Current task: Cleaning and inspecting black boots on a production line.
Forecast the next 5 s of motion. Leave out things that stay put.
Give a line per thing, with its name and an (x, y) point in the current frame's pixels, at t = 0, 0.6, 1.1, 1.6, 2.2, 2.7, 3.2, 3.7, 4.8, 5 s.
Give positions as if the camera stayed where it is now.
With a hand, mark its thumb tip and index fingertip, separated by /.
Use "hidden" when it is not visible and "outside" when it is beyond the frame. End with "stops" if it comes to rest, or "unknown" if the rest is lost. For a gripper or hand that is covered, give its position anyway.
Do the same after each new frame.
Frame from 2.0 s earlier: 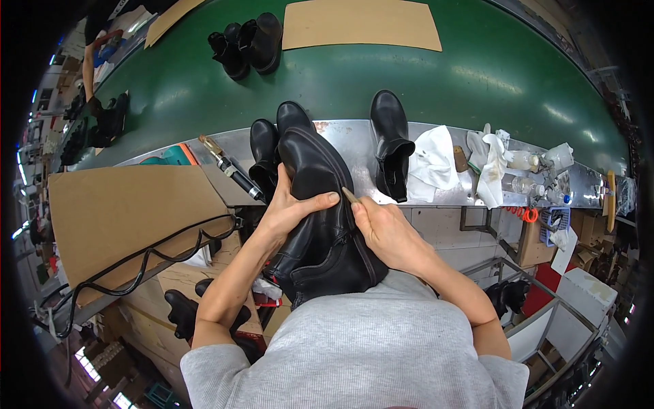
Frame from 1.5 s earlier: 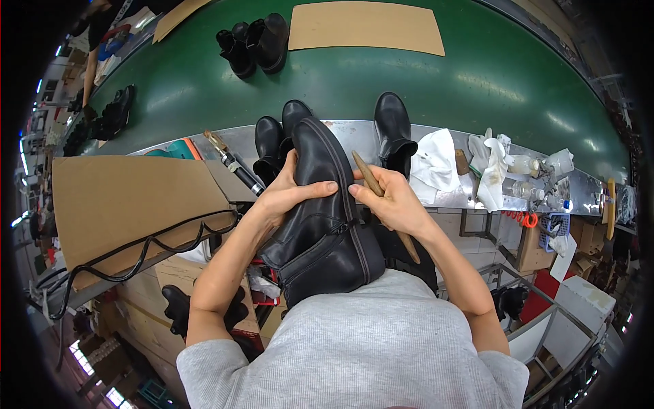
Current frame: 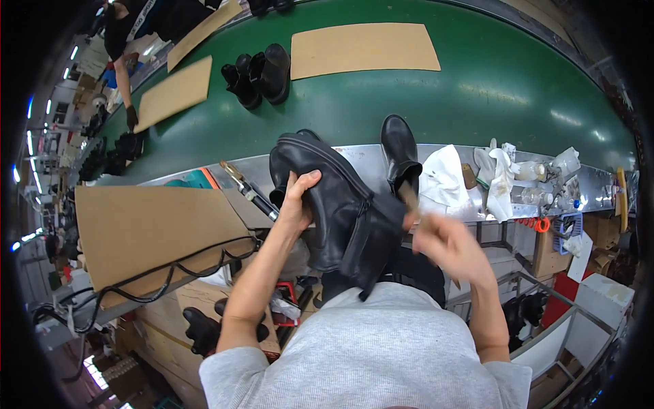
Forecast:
black ankle boot: (337, 210) (360, 180) (380, 182) (380, 244) (407, 251) (402, 264) (404, 272) (405, 257) (406, 236) (401, 175)
pointed wooden stick: (414, 207) (440, 257) hidden hidden hidden hidden hidden hidden hidden hidden
left hand: (313, 174)/(318, 162) (305, 176)/(302, 154) (329, 184)/(318, 161) (363, 216)/(369, 231) (376, 248)/(384, 239) (377, 244)/(392, 250) (379, 252)/(393, 251) (380, 247)/(391, 249) (380, 221)/(390, 224) (292, 149)/(360, 136)
right hand: (420, 238)/(410, 228) (448, 267)/(445, 255) (426, 242)/(428, 230) (425, 293)/(428, 285) (434, 295)/(432, 288) (450, 375)/(447, 370) (439, 371)/(435, 365) (404, 246)/(398, 233) (427, 230)/(425, 212) (432, 222)/(427, 203)

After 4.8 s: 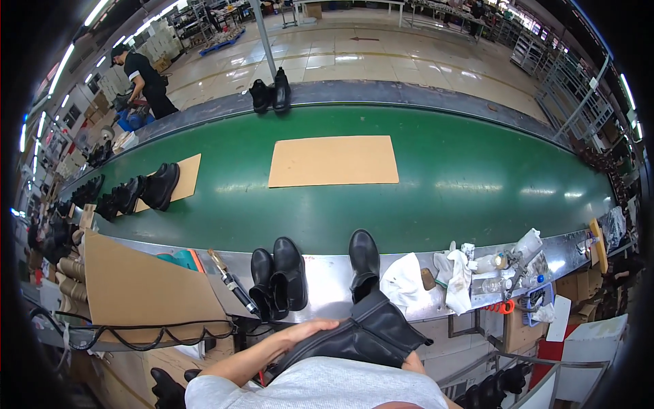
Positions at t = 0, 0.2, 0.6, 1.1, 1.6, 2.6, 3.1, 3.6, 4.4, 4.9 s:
black ankle boot: (363, 335) (357, 288) (342, 256) (322, 274) (294, 274) (326, 281) (328, 281) (338, 280) (336, 205) (303, 209)
black ankle boot: (364, 262) (364, 262) (364, 262) (364, 262) (383, 275) (365, 274) (365, 280) (368, 277) (369, 202) (390, 208)
pointed wooden stick: hidden hidden (408, 329) (436, 275) stops
left hand: (339, 323)/(350, 325) (269, 263)/(323, 257) (305, 227)/(333, 221) (288, 245)/(328, 239) (303, 251)/(322, 249) (338, 257)/(305, 246) (340, 257)/(318, 244) (321, 282)/(316, 278) (317, 215)/(333, 220) (307, 222)/(319, 219)
right hand: (381, 330)/(381, 315) (384, 324)/(381, 308) (412, 341)/(402, 329) (402, 276)/(407, 259) (405, 274)/(399, 264) (383, 257)/(386, 245) (354, 256)/(373, 240) (372, 262)/(376, 270) (385, 203)/(367, 212) (385, 217)/(372, 207)

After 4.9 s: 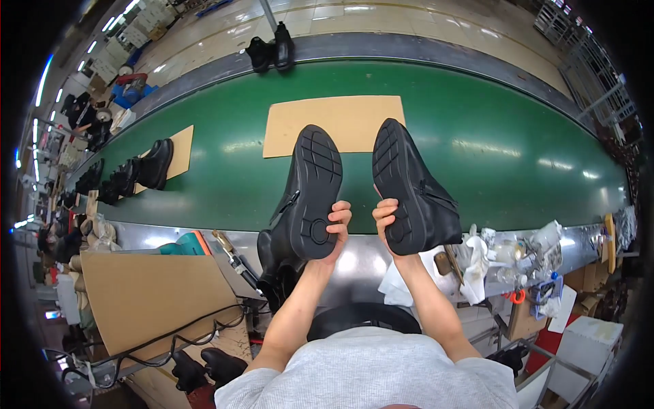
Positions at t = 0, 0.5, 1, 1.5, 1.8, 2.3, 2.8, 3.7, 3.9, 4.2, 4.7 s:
black ankle boot: (310, 194) (297, 119) (287, 90) (269, 125) stops
black ankle boot: (411, 191) (326, 116) (311, 77) (291, 123) stops
black ankle boot: hidden hidden hidden hidden outside outside outside (344, 267) (356, 269) (391, 268) (356, 213)
black ankle boot: hidden hidden hidden hidden outside outside outside (375, 273) (385, 263) (406, 240) (402, 282)
left hand: (314, 207)/(329, 204) (281, 118)/(293, 120) (268, 95)/(277, 101) (234, 118)/(238, 121) (277, 112)/(292, 99) (379, 223)/(372, 206) (364, 231)/(359, 228) (317, 262)/(334, 267) (317, 262)/(336, 260) (339, 271)/(352, 262) (356, 259)/(370, 254)
right hand: (404, 200)/(389, 189) (341, 112)/(333, 117) (324, 76)/(318, 86) (306, 194)/(309, 188) (453, 354)/(459, 352) outside outside (401, 278)/(395, 281) (402, 267)/(387, 271) (412, 256)/(389, 267) (407, 249)/(400, 245)

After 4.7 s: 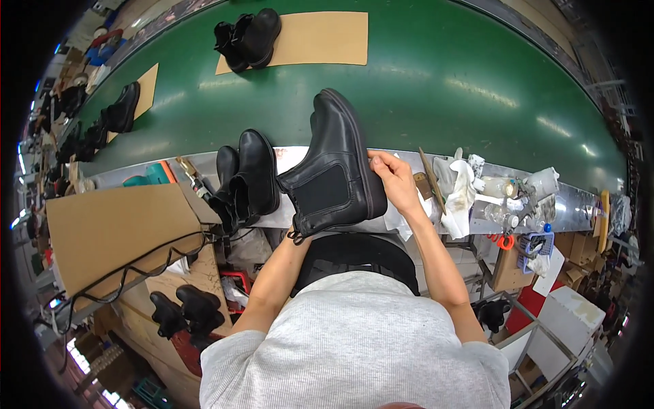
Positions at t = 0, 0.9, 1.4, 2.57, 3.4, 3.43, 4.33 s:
black ankle boot: (319, 123) (299, 167) (322, 149) (304, 118) (299, 153) (299, 153) (302, 176)
black ankle boot: (335, 169) (376, 155) (360, 136) (336, 106) (380, 93) (382, 92) (352, 166)
left hand: (320, 174)/(336, 169) (314, 168)/(325, 155) (306, 172)/(296, 144) (283, 134)/(300, 139) (372, 156)/(348, 108) (372, 155)/(348, 107) (315, 156)/(277, 133)
right hand: (374, 161)/(366, 157) (386, 152)/(368, 163) (393, 142)/(392, 144) (376, 130)/(361, 132) (391, 108)/(364, 115) (391, 107)/(365, 115) (359, 171)/(368, 164)

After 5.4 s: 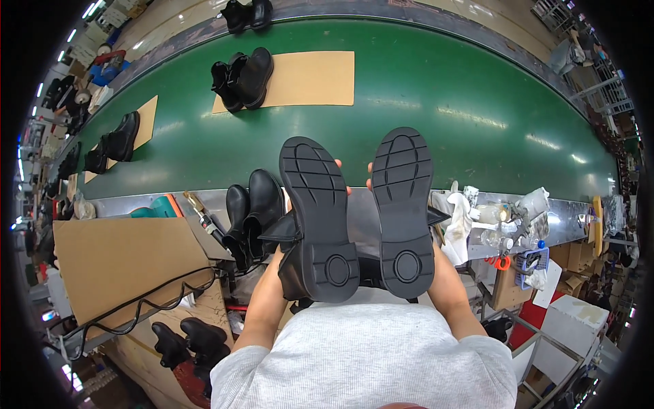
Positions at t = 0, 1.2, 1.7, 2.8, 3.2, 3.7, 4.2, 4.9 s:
black ankle boot: (317, 220) (311, 241) (319, 258) (297, 200) (297, 200) (306, 208) (312, 165) (317, 138)
black ankle boot: (404, 213) (381, 191) (381, 191) (395, 225) (396, 227) (377, 210) (342, 153) (352, 128)
left hand: (305, 177)/(332, 165) (305, 196)/(316, 178) (295, 200)/(301, 187) (409, 219)/(405, 163) (387, 228)/(391, 190) (294, 221)/(305, 220) (293, 168)/(314, 165) (298, 147)/(321, 148)
right hand: (404, 177)/(377, 169) (299, 257)/(284, 209) (300, 216)/(288, 175) (416, 214)/(384, 196) (430, 203)/(398, 166) (393, 162)/(381, 169) (365, 150)/(344, 161) (375, 128)/(355, 151)

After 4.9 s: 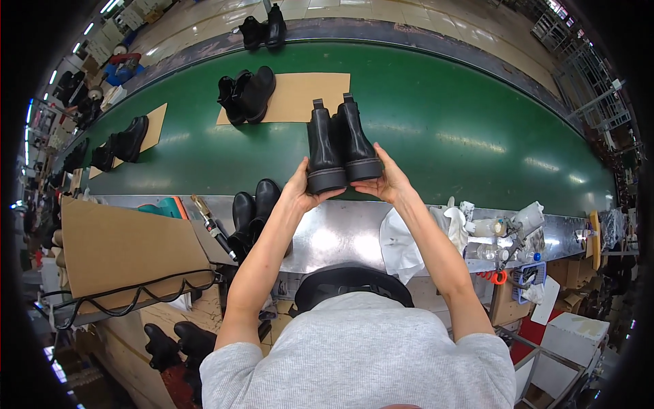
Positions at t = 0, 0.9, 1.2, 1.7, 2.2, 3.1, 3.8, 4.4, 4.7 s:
black ankle boot: (324, 150) (318, 200) stops
black ankle boot: (357, 141) (367, 169) (369, 163) (365, 160) (390, 167) (427, 197) (446, 206) (436, 239) (417, 255)
white cloth: (403, 241) (403, 241) (403, 241) (400, 241) (409, 238) (441, 274) (472, 285) (496, 283) (443, 291)
left hand: (305, 158)/(326, 161) (372, 208)/(357, 188) (373, 210)/(342, 177) (368, 204)/(335, 171) (380, 210)/(351, 176) (384, 229)/(367, 192) (380, 193)/(374, 174) (406, 193)/(412, 197) (409, 224)/(409, 227)
right hand: (377, 143)/(358, 165) (371, 185)/(357, 196) (415, 229)/(422, 225) (406, 238)/(411, 232) (420, 228)/(423, 227) (435, 281)/(438, 282) (466, 271)/(482, 260) (503, 246)/(500, 237) (409, 263)/(419, 234)

